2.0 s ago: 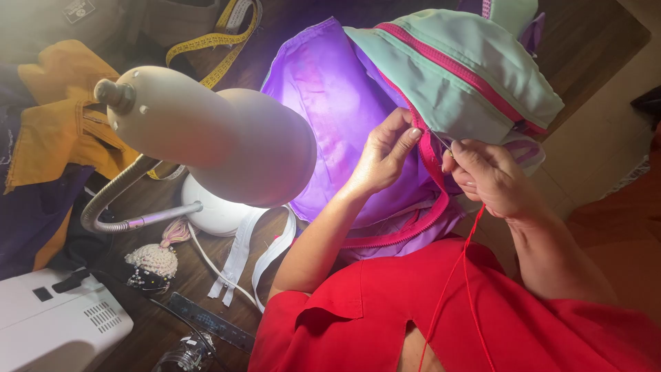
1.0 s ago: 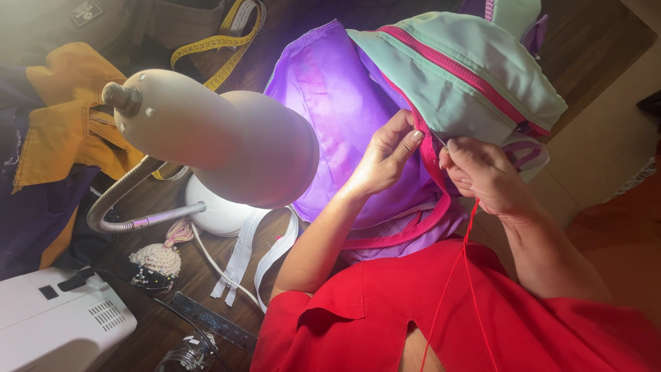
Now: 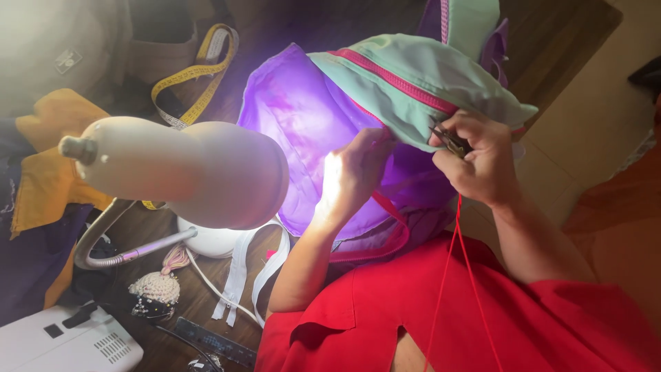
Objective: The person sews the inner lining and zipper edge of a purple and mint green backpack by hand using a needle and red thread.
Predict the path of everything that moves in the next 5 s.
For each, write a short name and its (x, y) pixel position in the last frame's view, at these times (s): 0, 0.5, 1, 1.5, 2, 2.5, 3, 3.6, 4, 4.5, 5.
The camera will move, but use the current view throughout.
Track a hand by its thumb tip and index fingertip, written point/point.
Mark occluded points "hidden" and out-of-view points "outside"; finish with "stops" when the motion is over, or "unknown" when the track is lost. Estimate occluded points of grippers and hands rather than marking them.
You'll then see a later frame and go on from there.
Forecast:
yellow-handled thread snips on a red cord: (451, 141) (419, 149) (413, 142) (418, 153) (415, 144) (416, 146) (414, 146) (415, 147) (466, 134) (447, 134) (472, 137)
left hand: (390, 146)/(386, 140) (391, 142)/(390, 139) (400, 143)/(401, 141) (392, 140)/(395, 139) (396, 141)/(398, 142) (395, 141)/(399, 144) (397, 143)/(399, 146) (396, 144)/(396, 147) (407, 163)/(408, 166) (391, 153)/(400, 156) (399, 196)/(402, 188)
right hand: (439, 146)/(434, 142) (427, 143)/(409, 160) (419, 133)/(419, 172) (428, 148)/(417, 175) (420, 141)/(410, 163) (420, 142)/(414, 166) (418, 148)/(415, 163) (419, 149)/(418, 164) (422, 140)/(453, 141) (409, 140)/(427, 148) (425, 135)/(450, 148)

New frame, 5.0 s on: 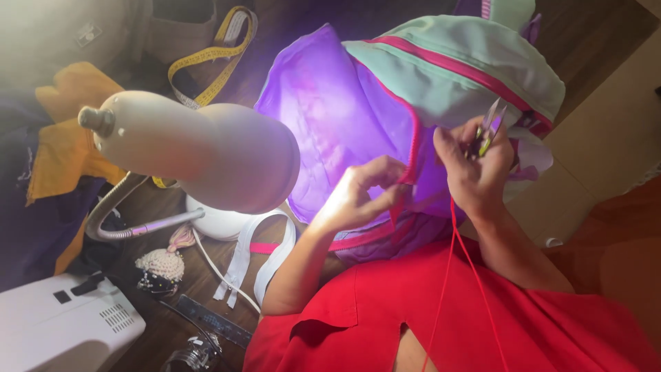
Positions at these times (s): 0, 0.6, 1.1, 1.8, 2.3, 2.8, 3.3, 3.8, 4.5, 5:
yellow-handled thread snips on a red cord: (484, 134) (506, 171) (553, 150) (516, 178) (469, 141) (458, 141) (447, 140) (448, 142) (446, 141) (452, 146)
left hand: (404, 189)/(408, 181) (426, 184)/(437, 175) (410, 172)/(390, 184) (438, 138)/(438, 127) (416, 136)/(421, 127) (412, 135)/(417, 126) (414, 136)/(418, 124) (415, 136)/(420, 125) (414, 142)/(422, 133) (411, 140)/(422, 126)
right hand: (436, 129)/(460, 144) (443, 174)/(480, 186) (516, 148)/(530, 159) (490, 160)/(485, 166) (432, 139)/(456, 106) (461, 137)/(458, 126) (453, 129)/(435, 150) (455, 126)/(436, 152) (446, 127)/(436, 153) (455, 125)/(444, 156)

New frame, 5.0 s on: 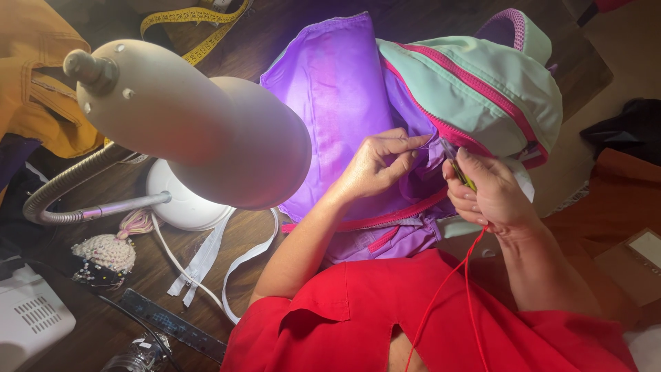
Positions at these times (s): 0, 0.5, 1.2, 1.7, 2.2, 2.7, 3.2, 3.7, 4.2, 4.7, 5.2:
yellow-handled thread snips on a red cord: (456, 167) (450, 156) (494, 144) (469, 140) (463, 146) (456, 153) (449, 161) (443, 157) stops
left hand: (417, 155)/(430, 143) (415, 159)/(432, 146) (407, 155)/(427, 148) (395, 153)/(408, 150) (436, 160)/(429, 159) (421, 147)/(421, 143) (417, 148)/(420, 149) (420, 152)/(422, 149) (420, 154)/(425, 150) (420, 154)/(422, 152) (423, 158)/(423, 155)
right hand: (463, 148)/(447, 176) (451, 135)/(439, 164) (452, 147)/(488, 130) (449, 132)/(453, 133) (438, 149)/(444, 148) (468, 163)/(440, 167) (451, 147)/(446, 173) (439, 138)/(434, 160) stops

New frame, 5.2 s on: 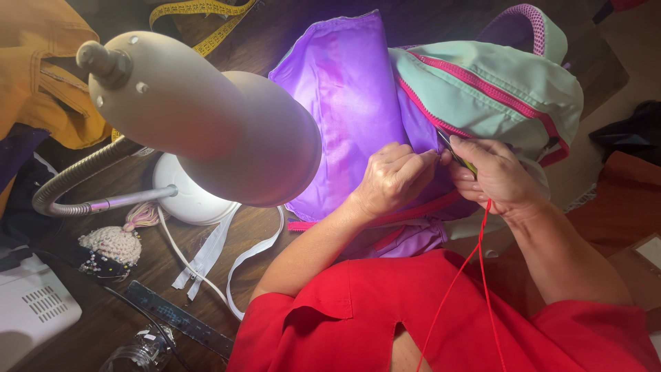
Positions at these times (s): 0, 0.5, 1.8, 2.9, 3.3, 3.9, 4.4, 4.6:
purple and mint green backpack: (417, 131) (419, 130) (418, 147) (419, 139) stops
yellow-handled thread snips on a red cord: (455, 155) (461, 161) (476, 186) (445, 162) (445, 160) (436, 154) stops
left hand: (432, 160)/(432, 157) (425, 150)/(428, 148) (412, 166)/(413, 151) (414, 142)/(419, 139) (418, 141)/(419, 138) (419, 144)/(421, 142) stops
right hand: (452, 136)/(442, 159) (453, 154)/(446, 174) (458, 180)/(472, 175) (451, 140)/(432, 167) (451, 143)/(435, 170) (436, 135)/(424, 161) (441, 132)/(429, 159) (441, 132)/(429, 160)

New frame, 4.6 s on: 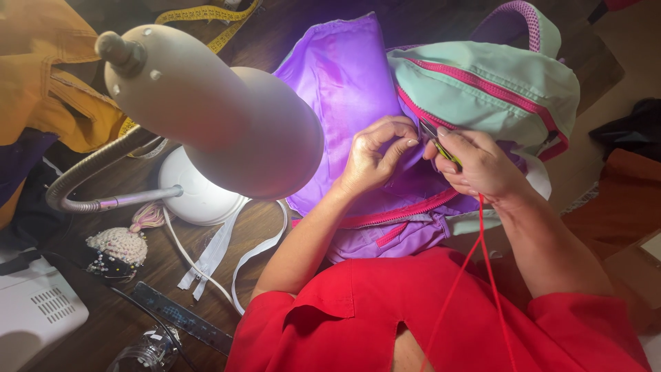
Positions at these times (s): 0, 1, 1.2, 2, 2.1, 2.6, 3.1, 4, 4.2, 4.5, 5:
purple and mint green backpack: (417, 131) (417, 134) (418, 133) (426, 131) (427, 130) (427, 129) (433, 138) (438, 149) (436, 150) (433, 149) (426, 141)
yellow-handled thread snips on a red cord: (440, 148) (437, 138) (435, 137) (440, 130) (440, 129) (436, 127) (494, 128) (464, 135) (475, 138) (483, 132) (465, 127)
left hand: (417, 139)/(417, 139) (420, 144)/(419, 144) (420, 144)/(419, 144) (427, 147)/(429, 149) (427, 148)/(428, 150) (426, 148)/(424, 152) (420, 158)/(423, 161) (341, 131)/(321, 105) (331, 79)/(342, 62) (339, 124)/(347, 110) (437, 155)/(410, 147)
right hand: (439, 127)/(429, 155) (434, 116)/(431, 149) (431, 116)/(429, 147) (433, 107)/(431, 138) (434, 106)/(431, 137) (434, 111)/(429, 138) (446, 132)/(491, 103) (438, 131)/(441, 130) (445, 146)/(455, 149) (457, 122)/(465, 122) (439, 125)/(449, 125)

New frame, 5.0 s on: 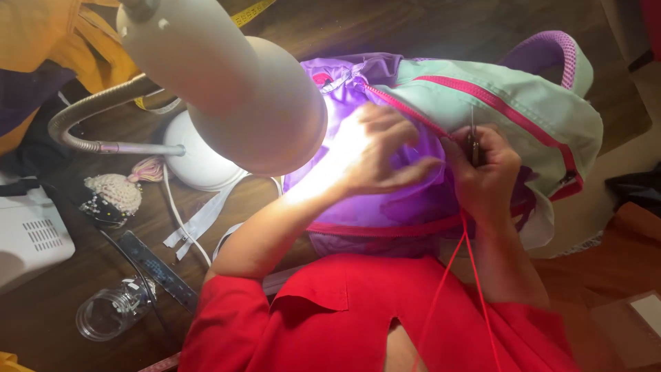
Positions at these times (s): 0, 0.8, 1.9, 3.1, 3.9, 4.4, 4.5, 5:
yellow-handled thread snips on a red cord: (474, 143) (434, 159) (435, 171) (424, 156) (423, 157) (422, 155) stops
left hand: (437, 163)/(412, 150) (407, 145)/(409, 143) (404, 149)/(405, 149) (402, 153)/(405, 155) (399, 154)/(401, 156) (398, 155)/(400, 158) stops
right hand: (448, 136)/(458, 138) (448, 148)/(420, 164) (434, 158)/(430, 178) (418, 141)/(413, 164) (419, 144)/(414, 167) (418, 146)/(413, 167) (419, 145)/(414, 168) (414, 140)/(410, 163)

